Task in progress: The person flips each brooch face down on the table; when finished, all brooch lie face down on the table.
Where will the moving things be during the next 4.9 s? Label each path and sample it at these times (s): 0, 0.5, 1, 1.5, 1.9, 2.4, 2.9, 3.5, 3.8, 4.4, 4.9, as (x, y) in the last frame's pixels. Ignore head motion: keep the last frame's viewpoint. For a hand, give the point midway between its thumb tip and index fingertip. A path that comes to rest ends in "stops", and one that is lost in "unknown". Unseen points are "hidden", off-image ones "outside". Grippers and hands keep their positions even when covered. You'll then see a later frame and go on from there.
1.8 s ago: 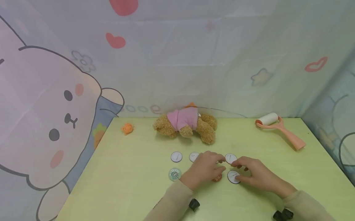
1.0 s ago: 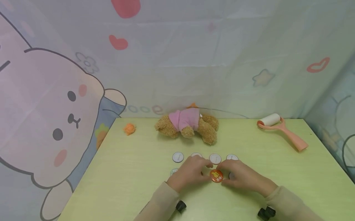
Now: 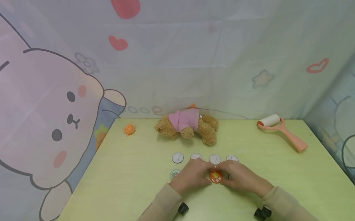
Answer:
left hand: (210, 172) (210, 172) (210, 173) (211, 171) (212, 170) (212, 171) (210, 168) (212, 166) (212, 165) (211, 163) (211, 166)
right hand: (213, 172) (213, 172) (213, 172) (212, 171) (213, 169) (215, 172) (217, 169) stops

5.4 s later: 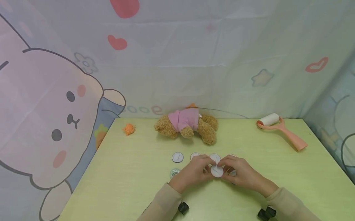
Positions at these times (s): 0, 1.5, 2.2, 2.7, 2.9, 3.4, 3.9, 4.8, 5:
left hand: (211, 166) (209, 174) (209, 173) (209, 173) (209, 173) (203, 163) (192, 160) (189, 168) (189, 169)
right hand: (215, 168) (215, 172) (216, 172) (216, 172) (216, 172) (211, 168) (206, 167) (200, 173) (200, 173)

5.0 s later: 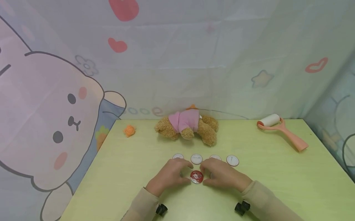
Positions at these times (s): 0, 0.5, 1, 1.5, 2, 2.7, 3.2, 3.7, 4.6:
right hand: (201, 175) (200, 175) (200, 174) (199, 174) (199, 174) (198, 174) (197, 172) (195, 171) (195, 167)

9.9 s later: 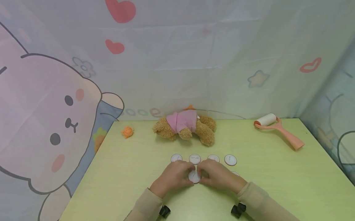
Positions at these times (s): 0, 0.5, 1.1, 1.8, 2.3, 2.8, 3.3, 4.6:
left hand: (192, 174) (192, 173) (191, 172) (184, 167) (176, 165) (172, 169) (170, 171) (173, 172)
right hand: (197, 175) (198, 174) (202, 158) (199, 159) (193, 162) (184, 167) (180, 172) (177, 175)

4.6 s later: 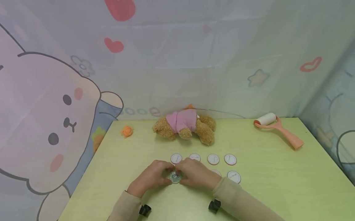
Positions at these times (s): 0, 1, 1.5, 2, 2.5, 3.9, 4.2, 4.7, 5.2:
mint green round brooch with white back: (175, 177) (175, 177) (174, 174) (174, 172) (173, 170) (174, 168) stops
left hand: (173, 172) (173, 172) (172, 170) (171, 169) (170, 169) (170, 163) stops
right hand: (177, 174) (176, 174) (176, 172) (176, 169) (175, 169) (176, 163) stops

